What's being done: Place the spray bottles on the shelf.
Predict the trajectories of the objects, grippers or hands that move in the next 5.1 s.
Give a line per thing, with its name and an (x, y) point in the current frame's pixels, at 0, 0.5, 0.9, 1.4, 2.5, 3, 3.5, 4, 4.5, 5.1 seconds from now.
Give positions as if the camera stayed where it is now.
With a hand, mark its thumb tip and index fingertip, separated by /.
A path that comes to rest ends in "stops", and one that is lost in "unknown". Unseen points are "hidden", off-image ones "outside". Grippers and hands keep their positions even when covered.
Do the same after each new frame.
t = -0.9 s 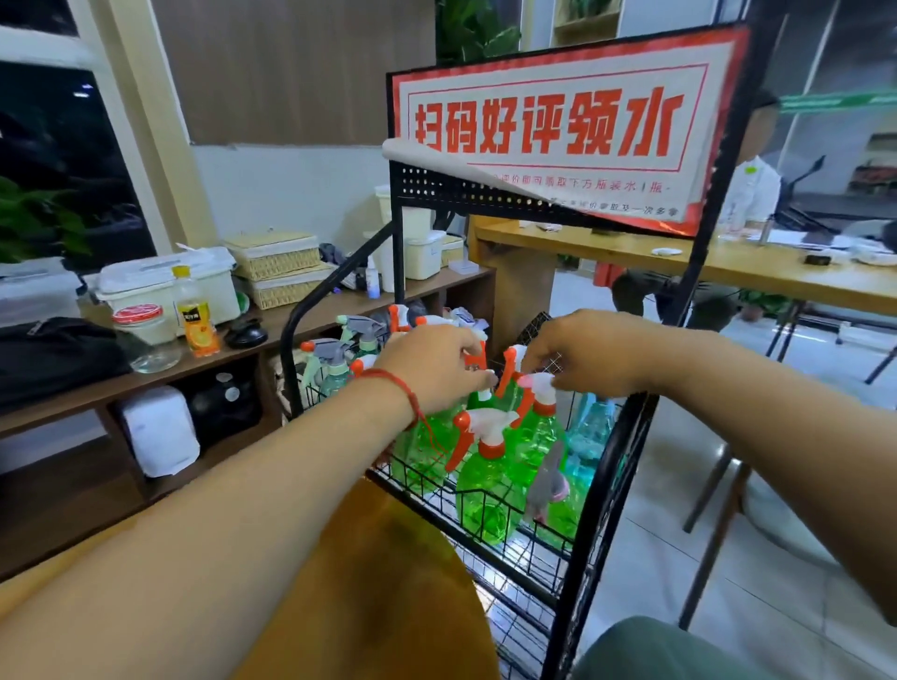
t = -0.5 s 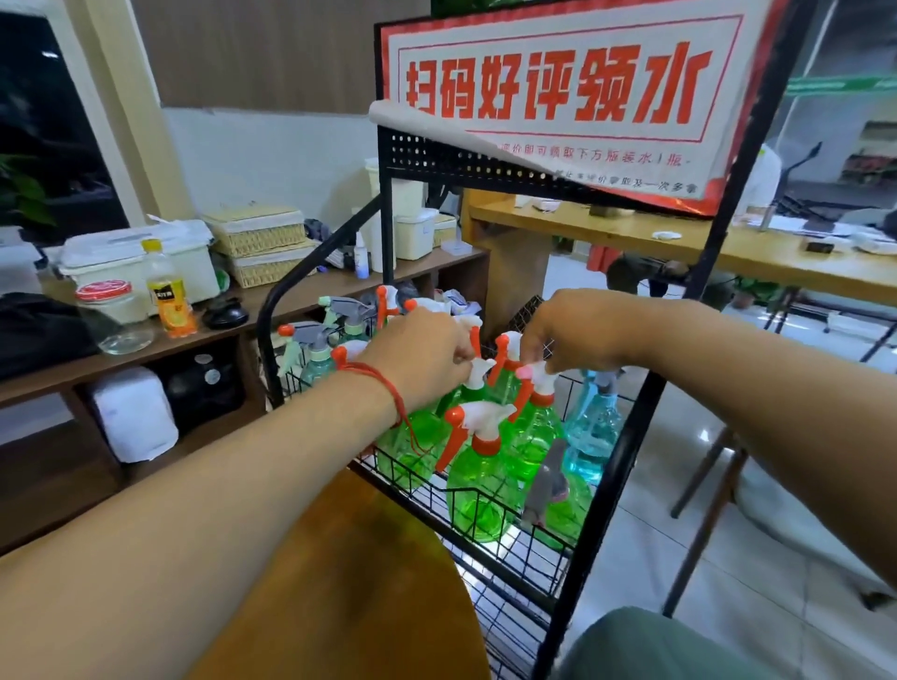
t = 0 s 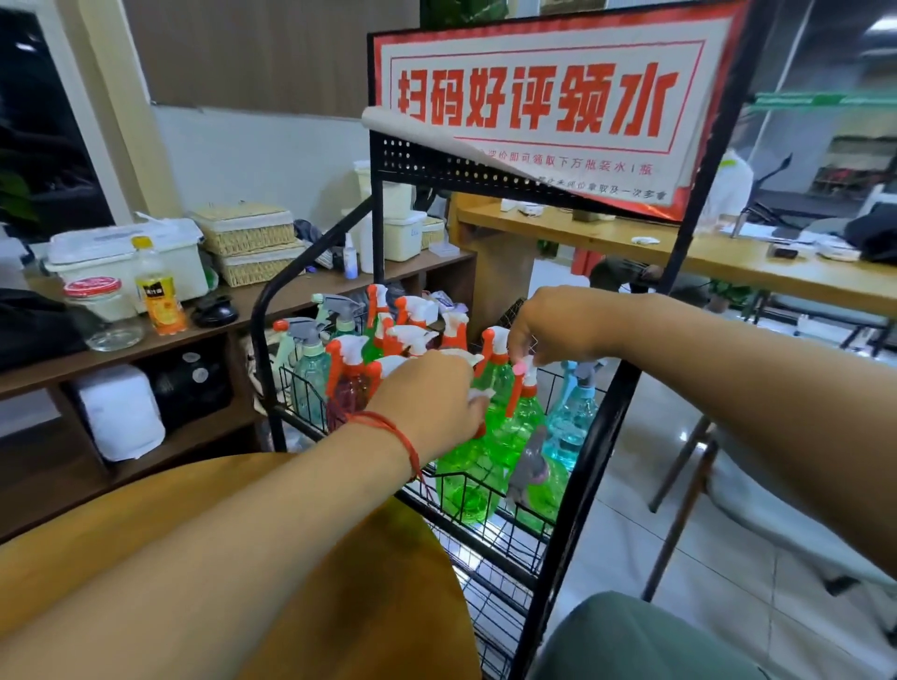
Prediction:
green spray bottle with red trigger: (468, 474) (469, 442) (471, 438) (471, 465) stops
dark red spray bottle with white head: (418, 314) (418, 314) (418, 314) (418, 314) (418, 314) (413, 311) (408, 316) (408, 320) (400, 325) (400, 325)
left hand: (489, 388)/(458, 397) (554, 455)/(518, 441) (554, 457)/(513, 465) (415, 355)/(400, 344) (413, 323)/(390, 326) (420, 327)/(391, 324) (346, 292)/(342, 312) (378, 313)/(379, 317) (354, 310)/(337, 315) (345, 342)/(322, 353)
right hand: (537, 354)/(513, 356) (581, 378)/(562, 374) (593, 366)/(568, 378) (500, 326)/(474, 334) (459, 322)/(440, 321) (453, 328)/(435, 323) (435, 290)/(410, 283) (417, 308)/(402, 307) (402, 304)/(363, 297) (373, 318)/(361, 310)

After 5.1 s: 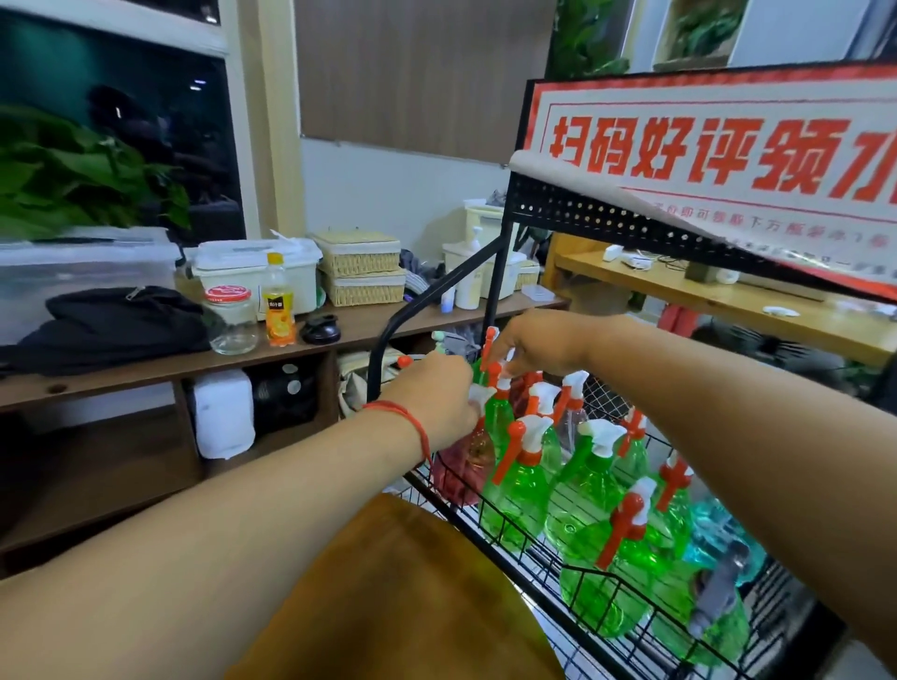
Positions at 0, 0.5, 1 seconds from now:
left hand: (476, 392)/(452, 400) (444, 312)/(434, 323) (446, 331)/(441, 315)
right hand: (504, 368)/(488, 356) (506, 331)/(481, 314) (490, 337)/(482, 324)

